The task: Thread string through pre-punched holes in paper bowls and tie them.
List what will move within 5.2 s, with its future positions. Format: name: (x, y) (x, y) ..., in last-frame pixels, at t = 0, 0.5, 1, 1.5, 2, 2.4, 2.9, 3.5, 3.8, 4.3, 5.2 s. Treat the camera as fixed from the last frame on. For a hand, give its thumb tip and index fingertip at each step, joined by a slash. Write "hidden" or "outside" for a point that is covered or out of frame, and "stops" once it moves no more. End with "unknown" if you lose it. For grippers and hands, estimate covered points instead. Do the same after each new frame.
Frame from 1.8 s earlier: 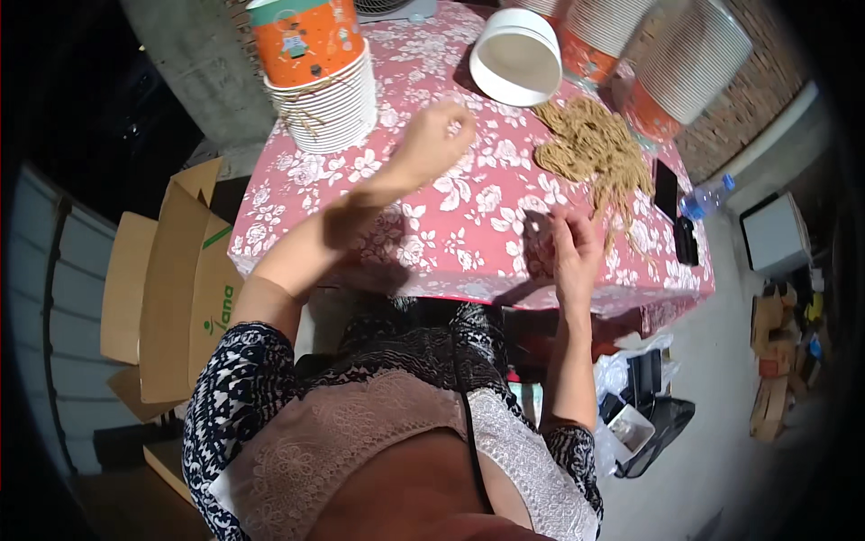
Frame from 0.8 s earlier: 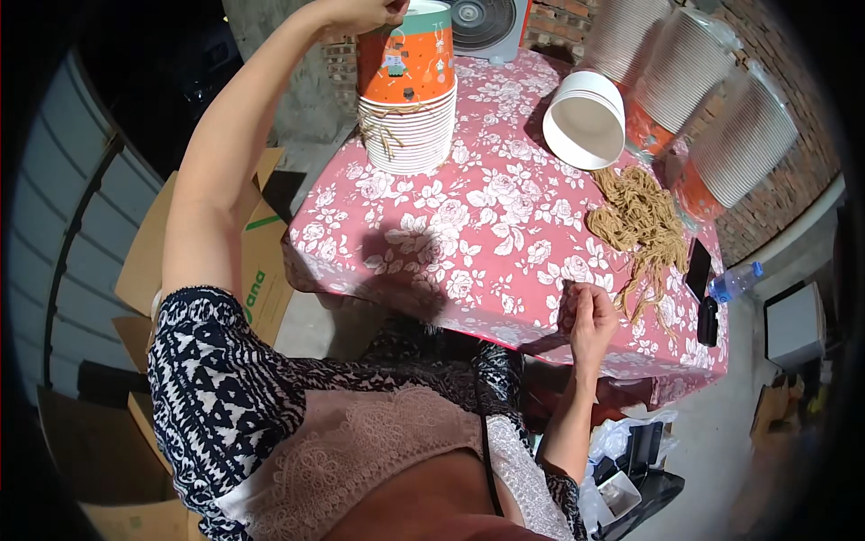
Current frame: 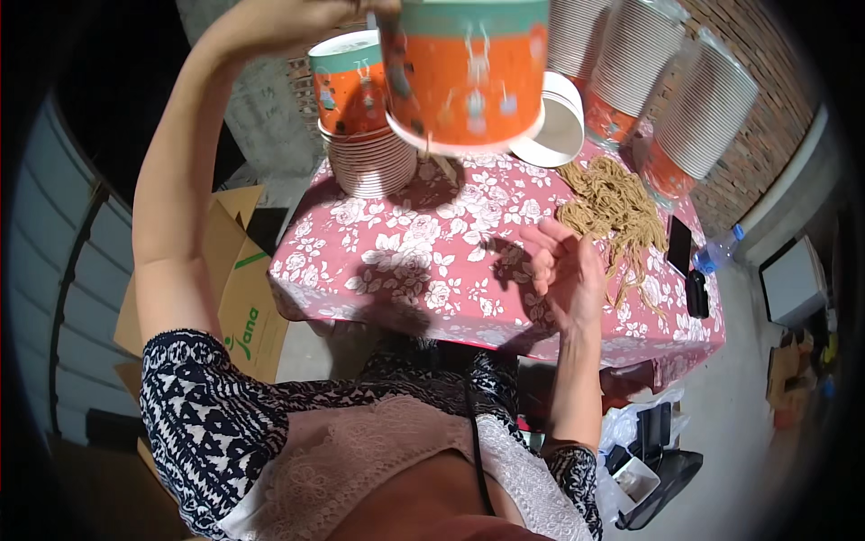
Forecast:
orange Halloween paper bowl: (465, 73) (540, 178) (523, 174) (262, 84) (357, 46) (366, 85) stops
orange Halloween paper bowl: (554, 130) (554, 130) (554, 130) (554, 130) (554, 130) (554, 130) (554, 130) (553, 134) (546, 135) (551, 146) (491, 203)
left hand: (378, 5)/(402, 2) (470, 122)/(468, 94) (501, 107)/(495, 116) (242, 77)/outside (342, 20)/outside (365, 54)/(355, 13) (517, 119)/(515, 111) (533, 105)/(533, 102) (523, 109)/(524, 102) (525, 119)/(535, 100) (440, 155)/(444, 148)
right hand: (591, 232)/(545, 226) (525, 259)/(527, 247) (497, 257)/(492, 238) (469, 314)/(462, 300) (496, 313)/(488, 302) (517, 306)/(510, 296) (541, 275)/(534, 274) (540, 275)/(530, 275) (541, 275)/(531, 275) (543, 269)/(531, 273) (590, 257)/(591, 252)

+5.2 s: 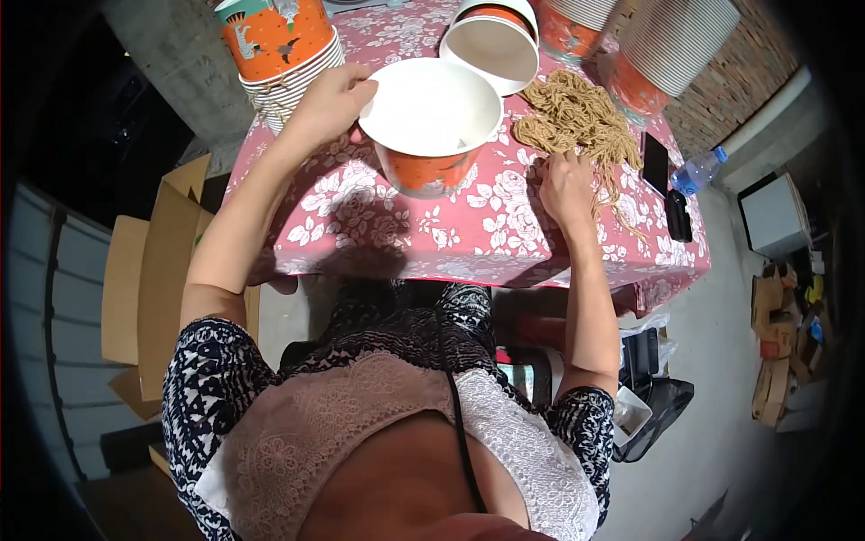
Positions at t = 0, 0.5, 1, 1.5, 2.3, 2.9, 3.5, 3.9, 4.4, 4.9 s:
orange Halloween paper bowl: (430, 126) (431, 124) (431, 147) (440, 153) (434, 159) (427, 151) (424, 148) (429, 144) (425, 137) (438, 147)
piece of tan twine: (565, 158) (455, 233) (470, 216) (532, 123) (481, 132) (479, 167) (476, 168) (511, 135) (493, 180) (537, 203)
left hand: (364, 84)/(370, 76) (418, 162)/(417, 133) (377, 119)/(391, 116) (382, 117)/(396, 114) (399, 171)/(410, 165) (443, 194)/(444, 207) (454, 197)/(447, 199) (410, 91)/(403, 82) (469, 199)/(461, 195) (381, 113)/(365, 113)
right hand: (553, 173)/(553, 168) (467, 234)/(472, 234) (492, 226)/(475, 230) (532, 156)/(539, 122) (484, 172)/(495, 144) (475, 192)/(484, 173) (466, 194)/(479, 176) (513, 182)/(521, 141) (510, 218)/(520, 185) (555, 205)/(539, 201)

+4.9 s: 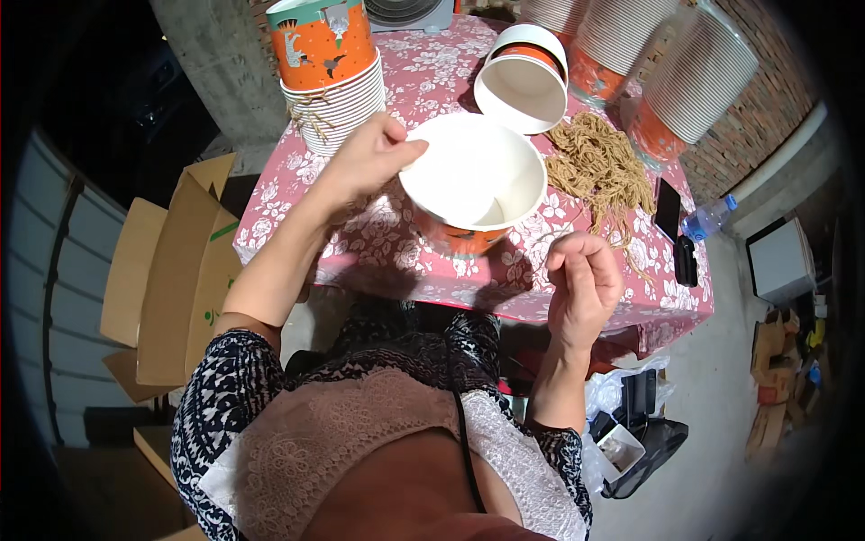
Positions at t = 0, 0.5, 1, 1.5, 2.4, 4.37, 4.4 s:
orange Halloween paper bowl: (470, 183) (440, 153) (457, 190) (473, 197) (476, 201) (479, 170) (479, 170)
piece of tan twine: (558, 245) (511, 181) (509, 227) (522, 242) (524, 257) (512, 220) (508, 221)
left hand: (421, 145)/(405, 143) (457, 197)/(444, 190) (459, 183)/(467, 141) (487, 252)/(510, 182) (486, 268)/(516, 201) (445, 205)/(449, 196) (458, 218)/(458, 213)
right hand: (574, 248)/(560, 243) (526, 195)/(518, 176) (497, 225)/(491, 212) (520, 239)/(517, 228) (519, 251)/(517, 238) (548, 241)/(531, 222) (544, 243)/(526, 224)

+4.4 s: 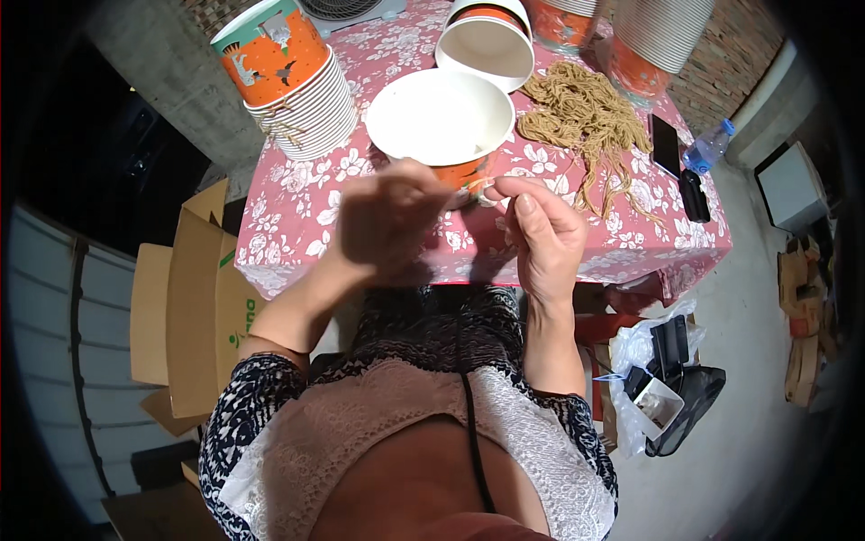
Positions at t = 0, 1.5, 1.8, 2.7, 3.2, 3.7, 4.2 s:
orange Halloween paper bowl: (441, 137) (445, 136) (445, 137) (443, 136) (427, 151) stops
piece of tan twine: (482, 183) (496, 160) (496, 159) (496, 166) (477, 184) (504, 168) (506, 139)
left hand: (431, 190)/(431, 186) (461, 131)/(452, 136) (462, 142)/(461, 136) (479, 140)/(468, 148) (484, 145)/(479, 158) (492, 176)/(494, 168) (494, 163)/(492, 165)
right hand: (524, 198)/(503, 182) (508, 166)/(514, 164) (507, 166)/(513, 164) (505, 194)/(505, 194) (490, 204)/(489, 202) (526, 185)/(514, 182) (515, 166)/(511, 145)

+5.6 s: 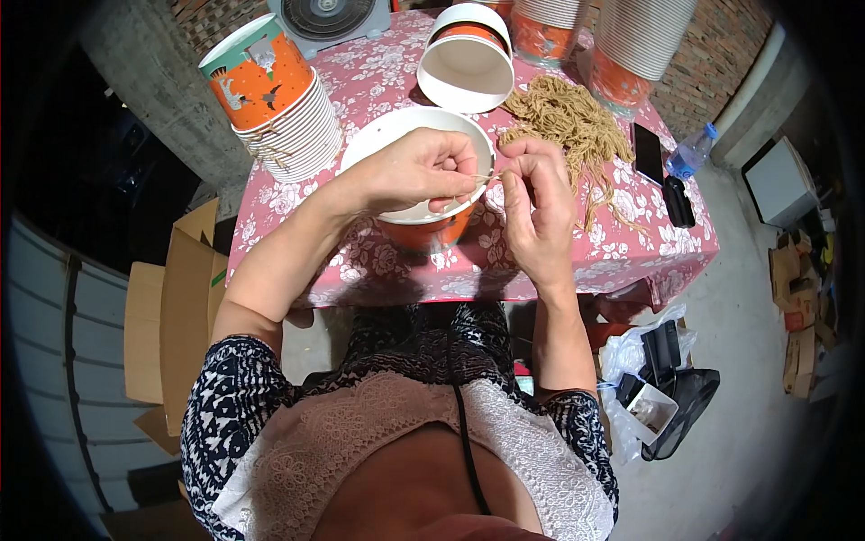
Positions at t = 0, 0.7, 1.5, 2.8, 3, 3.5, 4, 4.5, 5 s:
piece of tan twine: (491, 176) (477, 193) (468, 201) (465, 198) (465, 199) (467, 195) (471, 194) (475, 195) (480, 196)
left hand: (475, 189)/(466, 186) (465, 168)/(468, 168) (453, 205)/(449, 193) (463, 183)/(459, 184) (460, 186)/(458, 186) (459, 196)/(461, 193) (456, 185)/(459, 188) (468, 188)/(464, 189) (469, 197)/(472, 196)
right hand: (511, 174)/(513, 171) (477, 212)/(474, 206) (481, 212)/(474, 209) (472, 206)/(475, 200) (471, 205)/(474, 200) (472, 201)/(473, 199) (476, 200)/(481, 195) (475, 203)/(484, 194) (486, 205)/(493, 198)

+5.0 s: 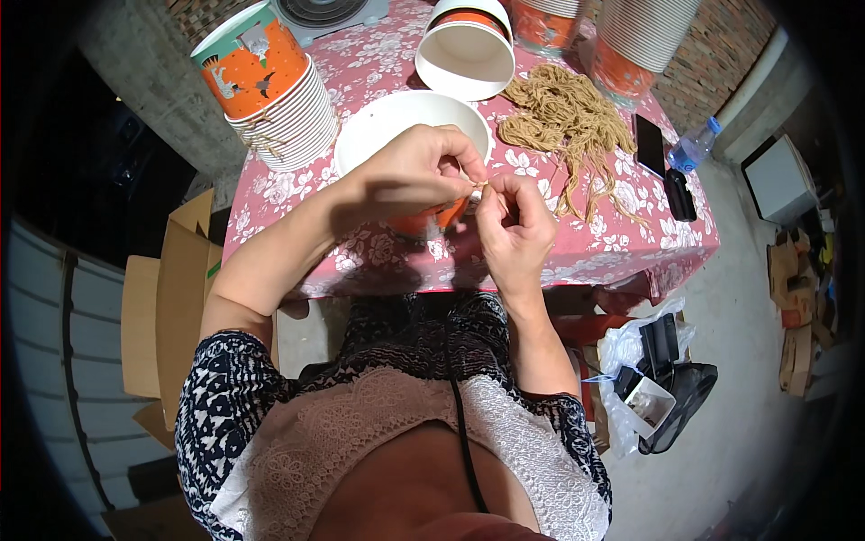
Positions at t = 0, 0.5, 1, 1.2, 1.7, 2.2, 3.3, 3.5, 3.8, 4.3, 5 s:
orange Halloween paper bowl: (415, 160) (409, 151) (409, 149) (409, 150) (426, 150) (432, 140) (403, 146) (403, 146) (403, 146) (403, 146) (449, 178)
piece of tan twine: (481, 185) (484, 181) (494, 203) (501, 200) (524, 196) (551, 180) (492, 223) (481, 230) (453, 265) (513, 248) (561, 182)
left hand: (469, 187)/(472, 185) (463, 171)/(463, 169) (477, 191)/(487, 179) (470, 193)/(486, 182) (451, 180)/(473, 163) (359, 164)/(380, 151) (480, 234)/(482, 221) (463, 249)/(471, 253) (436, 266)/(436, 265) (312, 124)/(343, 90) (404, 157)/(413, 154)
right hand: (487, 194)/(494, 187) (498, 199)/(504, 198) (510, 207)/(522, 178) (520, 212)/(536, 170) (581, 210)/(593, 159) (617, 210)/(616, 173) (538, 166)/(535, 142) (536, 175)/(529, 154) (470, 249)/(463, 216) (532, 252)/(531, 244) (591, 186)/(580, 164)

